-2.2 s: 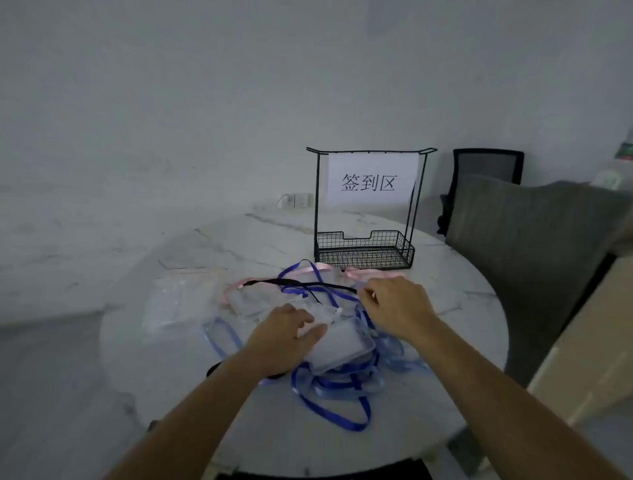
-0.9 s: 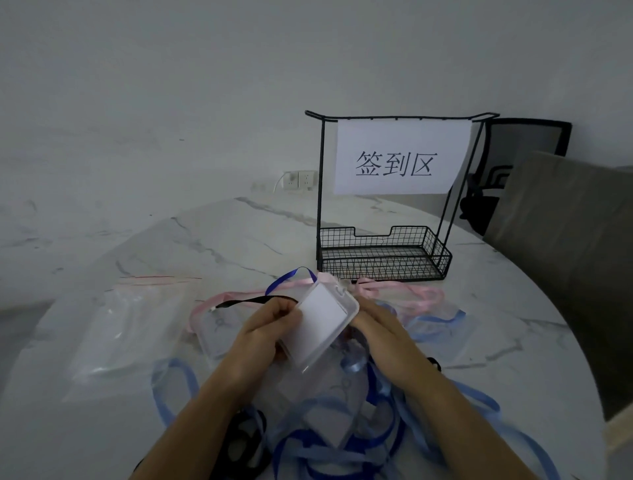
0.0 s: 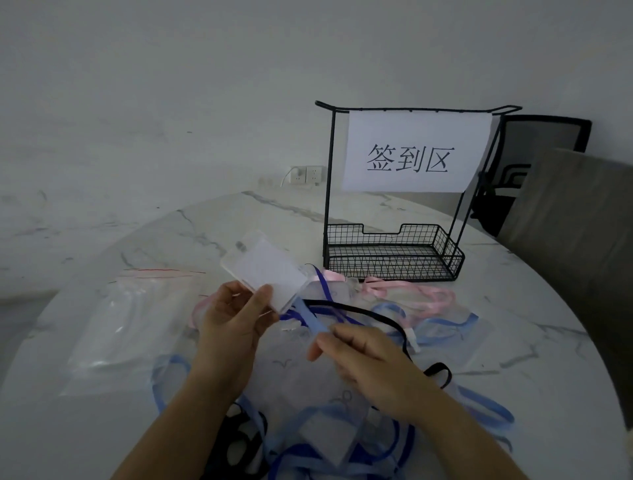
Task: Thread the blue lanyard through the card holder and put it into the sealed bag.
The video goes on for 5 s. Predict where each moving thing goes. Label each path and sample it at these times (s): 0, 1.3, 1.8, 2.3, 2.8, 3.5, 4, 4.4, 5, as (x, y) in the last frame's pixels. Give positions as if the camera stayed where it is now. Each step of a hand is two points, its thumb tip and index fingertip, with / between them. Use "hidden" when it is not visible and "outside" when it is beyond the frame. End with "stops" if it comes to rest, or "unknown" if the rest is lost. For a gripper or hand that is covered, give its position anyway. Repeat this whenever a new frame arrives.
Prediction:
clear card holder with light blue lanyard: (265, 272) (297, 290) (289, 293) (289, 288) (264, 285) (327, 328) (314, 321) stops
left hand: (266, 289)/(261, 288) (272, 298)/(271, 283) (279, 303)/(275, 301) (277, 297)/(279, 287) (263, 290)/(257, 288) (312, 324)/(330, 302) (318, 342)/(322, 300) (309, 316)/(315, 305) (300, 316)/(310, 314)
right hand: (321, 329)/(309, 358) (321, 340)/(304, 357) (322, 333)/(318, 340) (328, 336)/(326, 310) (324, 340)/(325, 344) (344, 318)/(340, 313) (339, 320)/(331, 289) (330, 329)/(337, 328) (323, 345)/(323, 332)

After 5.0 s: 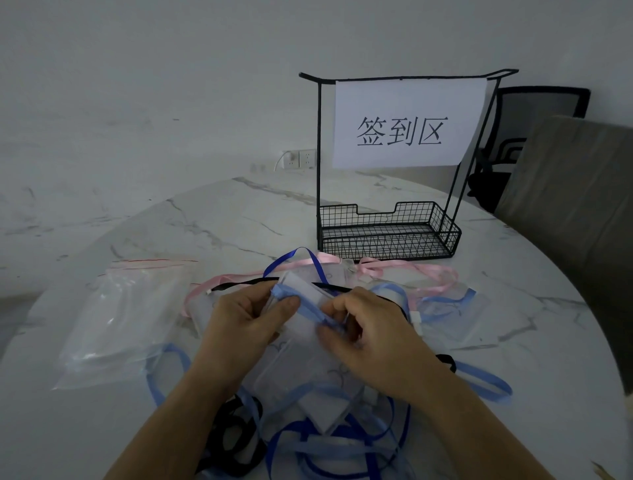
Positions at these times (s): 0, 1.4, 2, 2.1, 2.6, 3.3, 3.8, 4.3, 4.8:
clear card holder with light blue lanyard: (307, 307) (310, 298) (246, 262) (279, 275) (305, 285) (329, 269) (326, 274) (299, 322) (307, 319)
clear zip bag with red seal: (130, 313) (130, 313) (130, 313) (130, 313) (130, 313) (231, 268) (218, 283) (235, 285) (275, 292)
left hand: (293, 298)/(303, 296) (292, 293)/(293, 268) (211, 255)/(224, 250) (239, 263)/(254, 257) (204, 262)/(204, 255) (222, 300)/(235, 295) (239, 310)/(238, 308) (249, 301)/(252, 285) (260, 296)/(260, 283)
right hand: (318, 326)/(318, 314) (322, 310)/(329, 309) (338, 287)/(341, 281) (331, 287)/(335, 272) (342, 283)/(336, 297) (368, 266)/(360, 285) (363, 269)/(357, 286) (330, 302)/(328, 315) (336, 300)/(336, 311)

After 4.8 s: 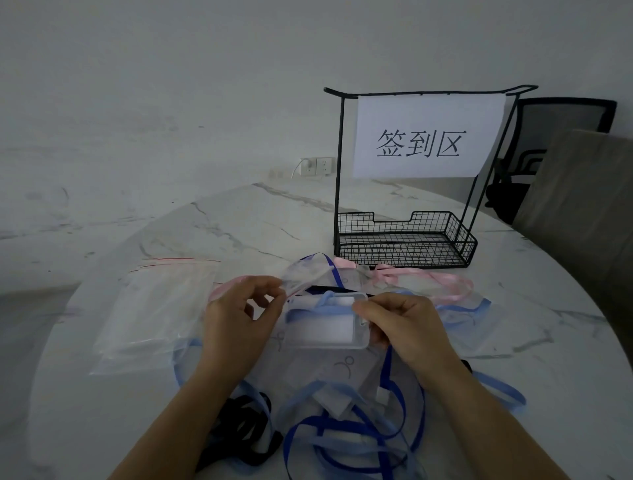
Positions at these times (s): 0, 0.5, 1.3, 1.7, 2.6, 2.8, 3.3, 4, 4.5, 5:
clear card holder with light blue lanyard: (324, 321) (328, 313) (324, 298) (313, 327) (310, 305) (319, 312) (331, 352) (342, 374) (346, 383) (345, 398)
clear zip bag with red seal: (297, 293) (311, 303) (313, 308) (307, 338) (304, 320) (313, 315) (321, 335) (325, 349) (326, 357) (336, 379)
left hand: (280, 297)/(281, 285) (286, 301)/(284, 286) (244, 268)/(233, 249) (276, 293)/(287, 274) (278, 281)/(286, 283) (278, 278)/(289, 275) (277, 278)/(292, 275) (293, 283)/(305, 281) (299, 292)/(311, 292) (325, 313)/(335, 310)
right hand: (353, 303)/(352, 314) (360, 298)/(360, 311) (361, 290)/(351, 302) (343, 305)/(331, 307) (336, 303)/(333, 280) (360, 288)/(350, 283) (338, 310)/(333, 302) (362, 283)/(354, 282) (352, 299)/(345, 281) (343, 321)/(342, 315)

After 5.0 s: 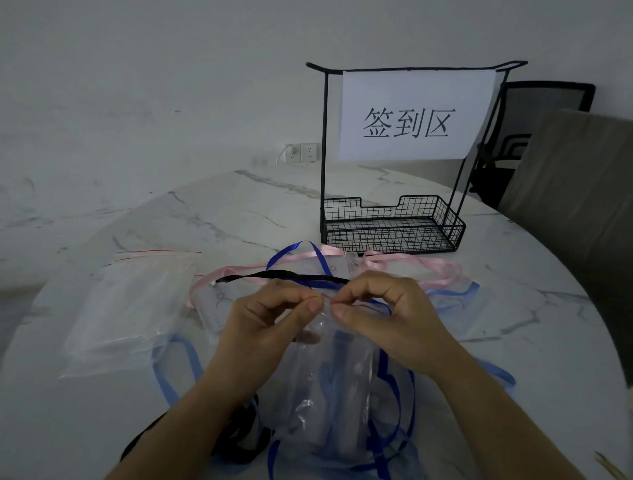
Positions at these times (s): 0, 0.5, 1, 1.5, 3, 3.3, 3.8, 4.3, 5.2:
clear zip bag with red seal: (326, 376) (326, 378) (326, 375) (324, 369) (326, 371) (322, 365) (315, 360) (318, 363) (320, 372)
left hand: (313, 304)/(324, 300) (313, 304)/(324, 302) (310, 296)/(318, 295) (302, 293)/(301, 283) (314, 300)/(308, 280) (302, 294)/(296, 278) (292, 295)/(290, 275) (311, 300)/(298, 282) (304, 301)/(300, 283)
right hand: (332, 310)/(331, 305) (330, 310)/(327, 307) (333, 312)/(333, 305) (333, 307)/(328, 298) (334, 310)/(334, 309) (336, 303)/(333, 302) (342, 292)/(342, 299) (338, 298)/(332, 296) (328, 311)/(326, 312)

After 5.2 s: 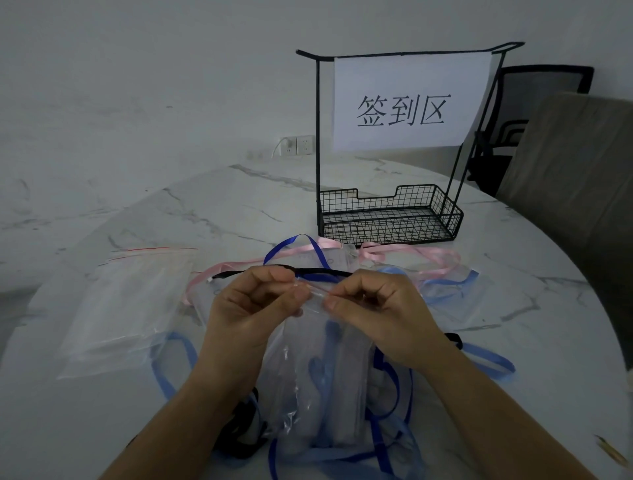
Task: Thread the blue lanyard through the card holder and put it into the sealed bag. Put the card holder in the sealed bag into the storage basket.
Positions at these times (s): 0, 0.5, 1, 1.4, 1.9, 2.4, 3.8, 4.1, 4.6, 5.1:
clear card holder with light blue lanyard: (334, 381) (337, 383) (332, 381) (325, 378) (325, 376) (334, 376) (350, 297) (377, 241) (355, 206) (337, 215)
clear zip bag with red seal: (318, 364) (322, 366) (319, 360) (312, 358) (313, 355) (322, 357) (348, 283) (377, 238) (356, 205) (339, 214)
left hand: (300, 293)/(296, 276) (298, 294)/(302, 280) (283, 285)/(281, 273) (297, 291)/(291, 274) (286, 283)/(278, 264) (298, 289)/(292, 267) (282, 220)/(280, 218) (297, 267)/(300, 266) (304, 279)/(308, 278) (288, 265)/(289, 263)
right hand: (325, 303)/(324, 304) (327, 303)/(326, 303) (336, 299)/(334, 299) (340, 292)/(338, 291) (346, 286)/(346, 294) (333, 288)/(327, 289) (349, 275)/(343, 278) (383, 224)/(376, 224) (360, 193)/(366, 200) (338, 205)/(367, 210)

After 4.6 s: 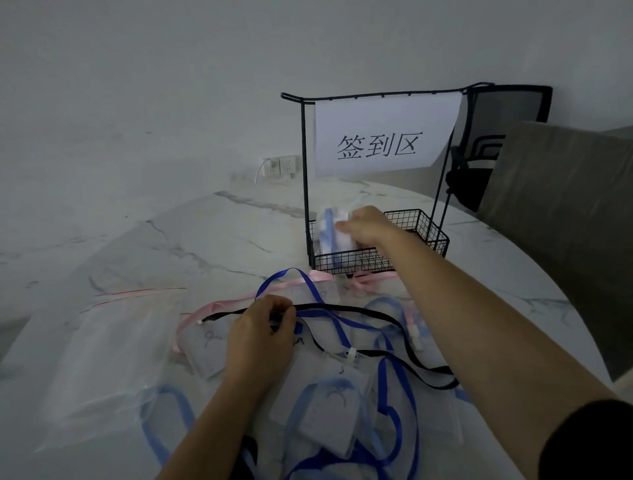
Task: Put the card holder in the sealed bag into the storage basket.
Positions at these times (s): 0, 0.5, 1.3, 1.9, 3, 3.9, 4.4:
clear card holder with light blue lanyard: (335, 236) (319, 244) stops
clear zip bag with red seal: (336, 234) (320, 242) (326, 241) stops
clear card holder with person sketch and light blue lanyard: (333, 405) (333, 405) (324, 348) (316, 292) (278, 262) (321, 307) (272, 265)
left hand: (290, 309)/(294, 309) (274, 296)/(275, 294) (247, 283)/(260, 286) (282, 290)/(290, 290) (269, 284)/(265, 299) (291, 311)/(311, 308) (260, 291)/(267, 283)
right hand: (338, 223)/(345, 229) (319, 234)/(347, 236) (316, 301)/(331, 301) (352, 250)/(319, 296) (289, 318)/(277, 337) (387, 244)/(388, 258) (302, 307)/(286, 321)

